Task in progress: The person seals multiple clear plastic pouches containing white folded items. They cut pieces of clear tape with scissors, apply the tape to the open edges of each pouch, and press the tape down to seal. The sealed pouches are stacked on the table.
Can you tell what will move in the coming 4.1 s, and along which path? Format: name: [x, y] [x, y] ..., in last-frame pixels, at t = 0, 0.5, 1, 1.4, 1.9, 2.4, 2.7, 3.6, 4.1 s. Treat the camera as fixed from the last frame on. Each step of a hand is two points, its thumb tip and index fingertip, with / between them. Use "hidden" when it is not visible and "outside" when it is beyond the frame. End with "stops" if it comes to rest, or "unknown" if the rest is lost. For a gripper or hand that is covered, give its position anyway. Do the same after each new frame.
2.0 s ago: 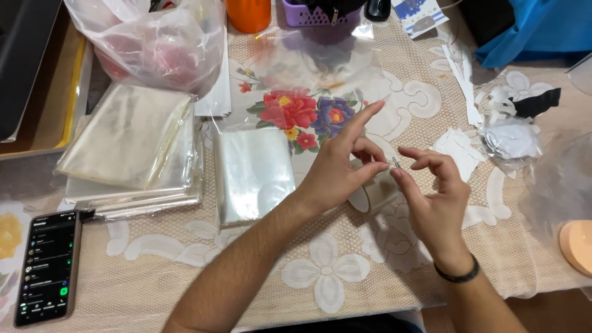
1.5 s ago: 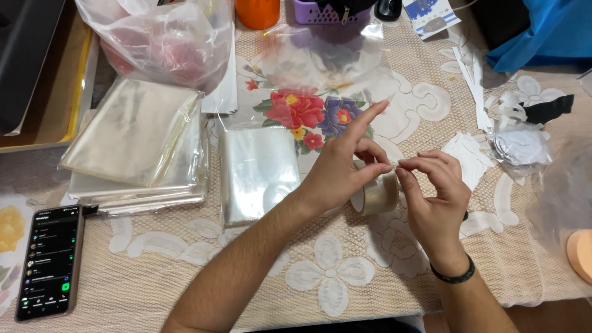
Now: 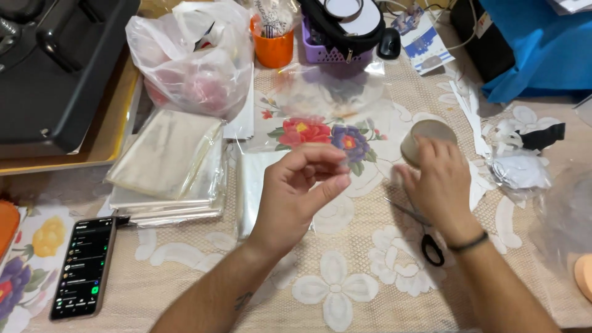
black-handled scissors: [423, 223] [420, 218] [419, 219] [422, 229] [418, 259] [431, 259] [424, 262] [411, 266] [417, 262]
left hand: [347, 180]/[342, 159] [350, 200]/[354, 180] [345, 223]/[353, 194] [341, 218]/[348, 206] [350, 242]/[361, 211] [349, 222]/[350, 207] [350, 231]/[359, 216] [346, 243]/[360, 221] [350, 245]/[366, 217]
right hand: [396, 166]/[418, 140] [431, 247]/[428, 221] [441, 250]/[429, 222] [427, 275]/[420, 237] [419, 310]/[420, 283] [438, 311]/[434, 282] [428, 314]/[427, 285] [412, 310]/[413, 287] [413, 302]/[414, 280]

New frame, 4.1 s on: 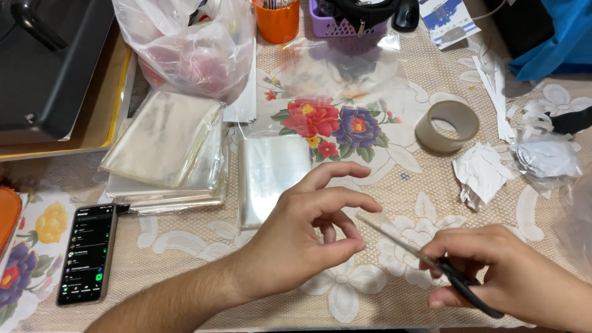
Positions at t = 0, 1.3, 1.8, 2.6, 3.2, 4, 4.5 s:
black-handled scissors: [433, 262] [432, 206] stops
clear pouch with white contents: [273, 174] [273, 174] [273, 174] [273, 174] [273, 174] [281, 178] [296, 184]
left hand: [360, 244]/[378, 214] [336, 281]/[322, 225] [361, 173]/[363, 165] [432, 116]/[429, 105] [430, 110]/[425, 104] [275, 176]/[240, 140] [270, 150]/[234, 134]
right hand: [426, 302]/[428, 277] [352, 260]/[352, 262] [398, 230]/[400, 236] [437, 200]/[436, 204] [437, 203]/[437, 206] [309, 148]/[327, 122] [303, 136]/[323, 111]

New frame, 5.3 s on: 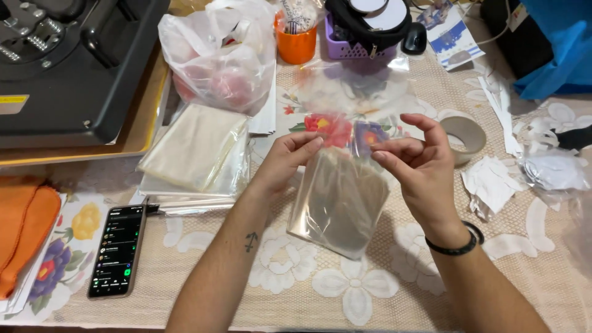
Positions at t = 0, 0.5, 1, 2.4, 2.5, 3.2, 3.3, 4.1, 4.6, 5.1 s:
clear pouch with white contents: [340, 197] [353, 177] [340, 193] [352, 212] [353, 217] [351, 212] [351, 210] [351, 211] [340, 208] [341, 206]
left hand: [323, 140]/[327, 135] [305, 159]/[308, 155] [302, 166]/[304, 165] [308, 205]/[317, 197] [306, 206]/[313, 200] [316, 209]/[311, 201] [312, 203]/[315, 198] [314, 229]/[315, 191] [340, 241]/[331, 184] [343, 241]/[335, 185]
right hand: [376, 154]/[403, 115] [403, 172]/[443, 139] [400, 178]/[432, 146] [401, 201]/[437, 169] [399, 205]/[433, 186] [404, 210]/[417, 220] [420, 218]/[461, 187] [332, 184]/[321, 157] [337, 202]/[354, 168] [335, 203]/[349, 165]

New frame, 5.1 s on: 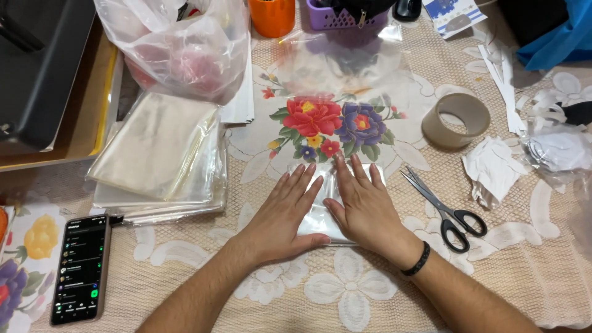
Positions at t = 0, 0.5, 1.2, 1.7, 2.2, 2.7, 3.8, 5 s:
left hand: [334, 244]/[323, 180] [339, 252]/[330, 178] [325, 240]/[305, 155] [328, 243]/[310, 157] [329, 242]/[312, 160] [328, 243]/[314, 161] [330, 245]/[314, 163] [322, 252]/[332, 215]
right hand: [325, 200]/[339, 156] [332, 199]/[351, 155] [322, 223]/[337, 163] [333, 197]/[331, 204] [327, 200]/[332, 207] [328, 203]/[332, 209] [335, 215]/[325, 209] [355, 184]/[363, 151]

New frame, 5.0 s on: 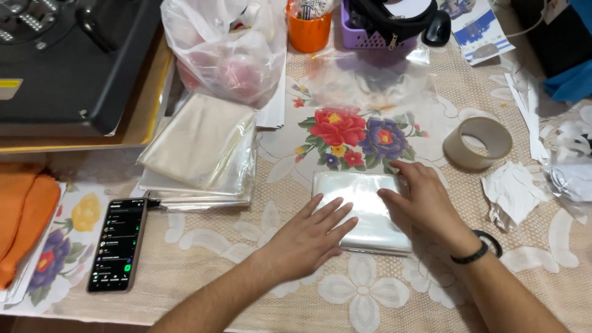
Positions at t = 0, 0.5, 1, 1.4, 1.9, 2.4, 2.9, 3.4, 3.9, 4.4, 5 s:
black-handled scissors: [487, 242] [487, 242] [487, 242] [487, 242] [487, 242] [487, 242] [466, 224] [473, 263] [465, 280] [464, 278] [457, 253]
clear pouch with white contents: [363, 211] [318, 156] stops
left hand: [343, 252]/[355, 219] [376, 288]/[370, 292] outside [452, 101]/[444, 110] [462, 121]/[458, 112] [468, 114]/[468, 109] [466, 190]/[471, 177] [416, 212]/[424, 211] [409, 228]/[420, 224] [407, 228]/[417, 224] [437, 179]/[427, 179]
right hand: [379, 192]/[389, 162] [376, 179]/[382, 156] [471, 146]/[479, 136] [461, 153]/[462, 140] [462, 153]/[463, 140] [463, 154]/[465, 142] [472, 249]/[469, 229] [464, 302]/[466, 268] [459, 322]/[454, 287] [454, 316]/[454, 287] [449, 279]/[458, 259]

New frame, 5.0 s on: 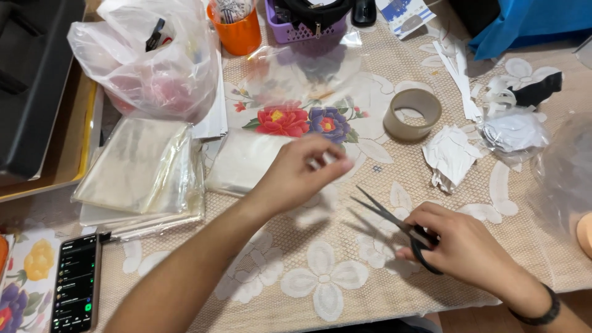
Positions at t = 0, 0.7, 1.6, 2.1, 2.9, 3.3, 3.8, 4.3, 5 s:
black-handled scissors: [403, 227] [409, 206] [373, 194] stops
clear pouch with cream contents: [132, 165] [132, 165] [132, 165] [132, 165] [137, 164] [149, 174] [212, 186] [308, 242] [318, 255]
left hand: [351, 162]/[348, 164] [403, 102]/[385, 102] [302, 217]/[288, 171] [278, 227]/[263, 186] [159, 221]/[161, 201] [188, 219]/[191, 209] [247, 257]/[248, 241] [272, 228]/[262, 193] [308, 244]/[305, 245]
right hand: [397, 254]/[405, 232] [396, 233]/[414, 220] [330, 231]/[333, 199] [292, 223]/[292, 221] [179, 138]/[196, 110] [177, 129]/[207, 107] [240, 194]/[263, 148] [330, 251]/[335, 222] [316, 226]/[317, 179]

